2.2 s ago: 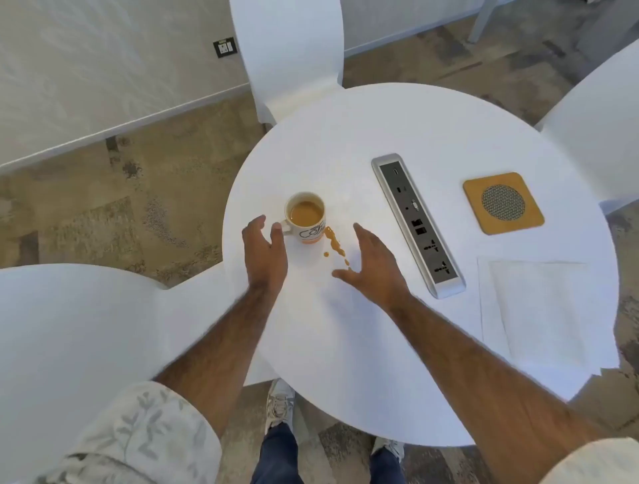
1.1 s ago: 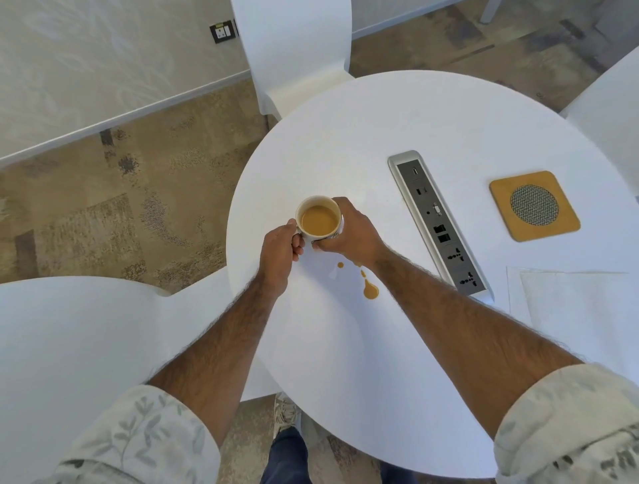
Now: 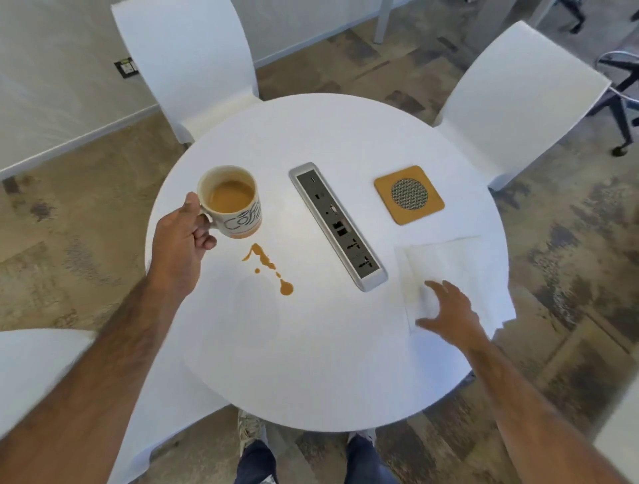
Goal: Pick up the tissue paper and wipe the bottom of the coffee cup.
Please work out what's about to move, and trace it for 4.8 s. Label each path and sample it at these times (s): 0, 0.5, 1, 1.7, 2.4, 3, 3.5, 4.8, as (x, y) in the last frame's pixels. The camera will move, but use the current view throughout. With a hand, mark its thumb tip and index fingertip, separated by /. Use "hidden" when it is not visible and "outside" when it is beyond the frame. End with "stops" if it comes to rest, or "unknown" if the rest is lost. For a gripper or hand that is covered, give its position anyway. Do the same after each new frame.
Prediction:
white coffee mug: (231, 201) (247, 204) (252, 204) (254, 209) (281, 208) (300, 205) (294, 212) (276, 188)
white tissue paper: (451, 279) (451, 279) (447, 280) (446, 266) (349, 219) (318, 263) (298, 273) (318, 199)
left hand: (192, 194)/(196, 226) (208, 194)/(214, 225) (212, 195)/(218, 229) (215, 196)/(217, 232) (236, 190)/(261, 212) (252, 182)/(286, 201) (245, 189)/(275, 208) (227, 174)/(255, 190)
right hand: (417, 323)/(429, 286) (408, 328)/(416, 292) (407, 324)/(418, 314) (431, 292)/(431, 289) (400, 176)/(389, 175) (330, 158)/(292, 175) (312, 167)/(294, 190) (326, 177)/(312, 171)

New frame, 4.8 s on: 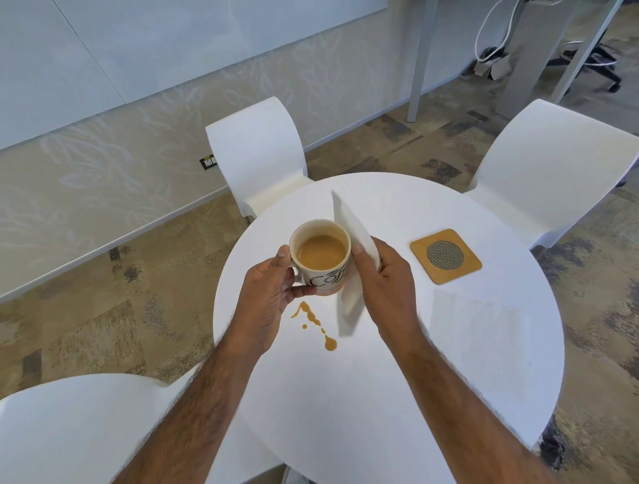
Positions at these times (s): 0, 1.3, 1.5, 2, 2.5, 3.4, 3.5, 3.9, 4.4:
white coffee mug: (321, 256) (329, 264) (326, 260) (324, 253) (314, 244) (320, 257) (322, 258) (320, 261) (295, 242)
white tissue paper: (354, 264) (343, 305) (340, 302) (330, 294) (315, 285) (325, 311) (327, 306) (329, 310) (327, 243)
left hand: (287, 249)/(306, 259) (295, 252)/(319, 260) (293, 248)/(315, 261) (291, 246)/(310, 260) (280, 242)/(301, 248) (284, 251)/(307, 259) (285, 252)/(308, 261) (283, 253)/(303, 261) (266, 236)/(286, 237)
right hand: (360, 248)/(349, 243) (326, 270)/(308, 263) (324, 266)/(304, 258) (349, 267)/(324, 255) (324, 278)/(316, 258) (342, 299)/(329, 290) (342, 284)/(326, 280) (358, 272)/(339, 267) (321, 230)/(314, 237)

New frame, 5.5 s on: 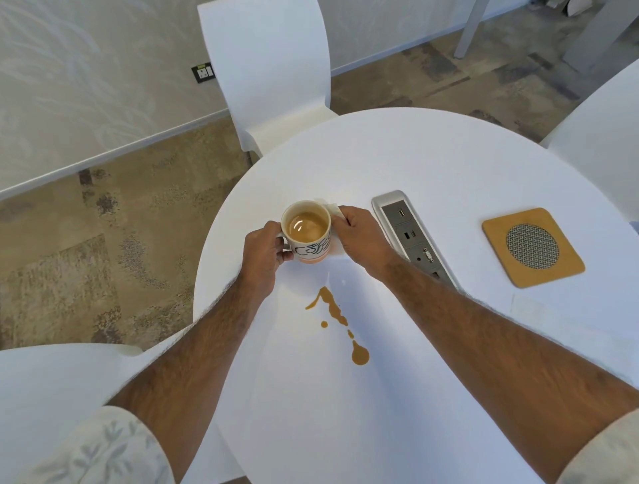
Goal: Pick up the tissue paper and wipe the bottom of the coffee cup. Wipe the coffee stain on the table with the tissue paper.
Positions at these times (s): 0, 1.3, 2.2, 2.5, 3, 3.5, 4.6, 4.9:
white tissue paper: (336, 228) (346, 284) (321, 307) (334, 332) (342, 353) (347, 347) (364, 367) (392, 354)
left hand: (284, 228)/(293, 234) (259, 242)/(266, 254) (303, 334)/(309, 308) (317, 358)/(322, 330) (341, 367)/(347, 367) (294, 371)/(308, 351) (299, 368)/(286, 330) (299, 368)/(286, 330)
right hand: (332, 217)/(335, 234) (322, 305)/(325, 278) (350, 331)/(336, 299) (362, 358)/(351, 322) (351, 381)/(349, 351) (362, 343)/(348, 334) (383, 382)/(371, 378) (397, 353)/(390, 330)

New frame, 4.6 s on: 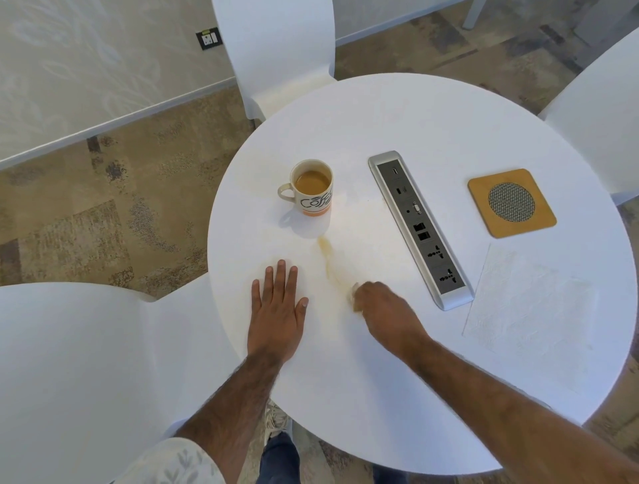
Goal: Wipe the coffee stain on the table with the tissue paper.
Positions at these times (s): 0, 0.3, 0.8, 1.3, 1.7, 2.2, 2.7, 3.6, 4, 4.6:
white tissue paper: (354, 294) (379, 286) (363, 304) (426, 349) (445, 369) (444, 363) stops
white tissue paper: (531, 311) (531, 311) (531, 311) (531, 311) (531, 311) (531, 311) (523, 259) (349, 271) (338, 270) (343, 311)
left hand: (299, 298)/(289, 268) (299, 298)/(289, 267) (300, 298)/(289, 268) (302, 299)/(291, 269) (302, 298)/(290, 269) (300, 298)/(289, 269) (300, 298)/(289, 268) (274, 284)/(264, 260) (280, 282)/(265, 259) (273, 282)/(259, 259)
right hand: (371, 309)/(360, 305) (384, 287)/(379, 269) (370, 324)/(365, 318) (427, 351)/(422, 341) (439, 348)/(448, 340) (479, 319)/(520, 284) (509, 292)/(518, 265) (306, 256)/(337, 228) (297, 264)/(308, 233) (292, 320)/(304, 280)

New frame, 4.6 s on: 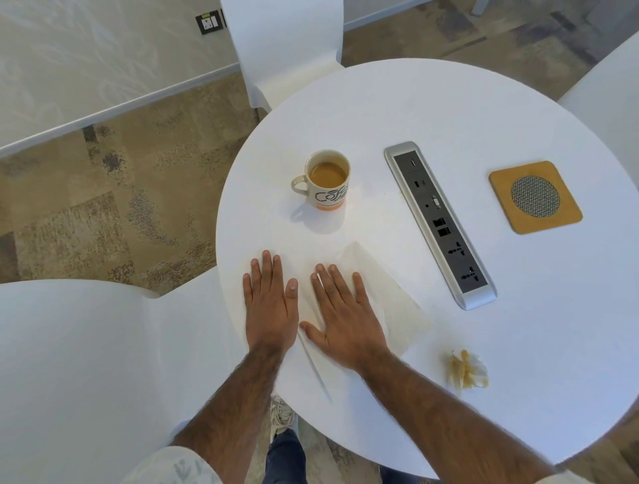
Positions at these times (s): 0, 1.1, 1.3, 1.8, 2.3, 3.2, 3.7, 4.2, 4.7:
white tissue paper: (361, 311) (399, 286) (375, 306) (366, 329) (381, 290) (341, 360) (370, 281) (355, 347) (481, 385)
left hand: (288, 280)/(271, 256) (292, 282)/(272, 257) (288, 280)/(272, 256) (284, 281)/(273, 258) (353, 271)/(362, 241) (327, 346)/(319, 310) (358, 271)/(350, 240) (339, 343)/(327, 305) (431, 362)/(420, 301)
right hand: (307, 321)/(319, 278) (347, 288)/(374, 246) (327, 309)/(347, 264) (323, 336)/(338, 293) (366, 267)/(378, 238) (334, 348)/(342, 308) (361, 272)/(371, 240) (342, 339)/(348, 302) (446, 342)/(463, 303)

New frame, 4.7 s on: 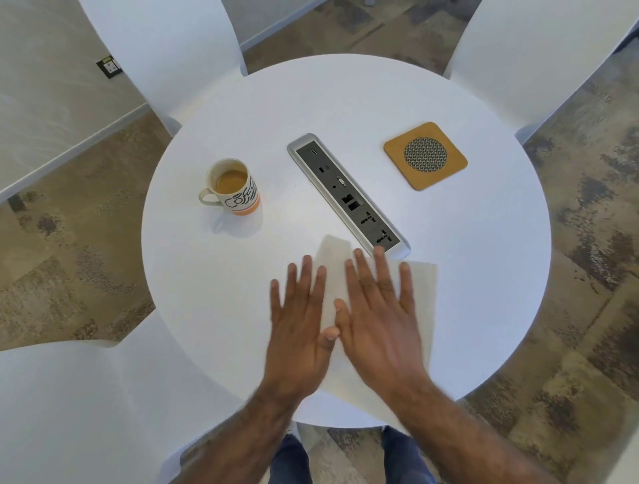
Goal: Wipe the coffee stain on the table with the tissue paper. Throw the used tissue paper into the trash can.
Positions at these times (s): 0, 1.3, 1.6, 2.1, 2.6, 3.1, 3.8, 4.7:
white tissue paper: (377, 324) (348, 269) (314, 312) (408, 346) (293, 262) (369, 310) (512, 319) (566, 327)
left hand: (332, 317)/(320, 269) (304, 293)/(302, 283) (286, 304)/(273, 275) (283, 305)/(272, 276) (256, 291)/(257, 274) (300, 294)/(299, 275) (511, 316)/(525, 329) (569, 336)/(571, 340)
right hand: (346, 297)/(357, 261) (315, 297)/(322, 270) (302, 349)/(303, 309) (370, 383)/(392, 343) (273, 303)/(281, 266) (364, 344)/(354, 313) (525, 323)/(512, 306) (586, 335)/(574, 332)

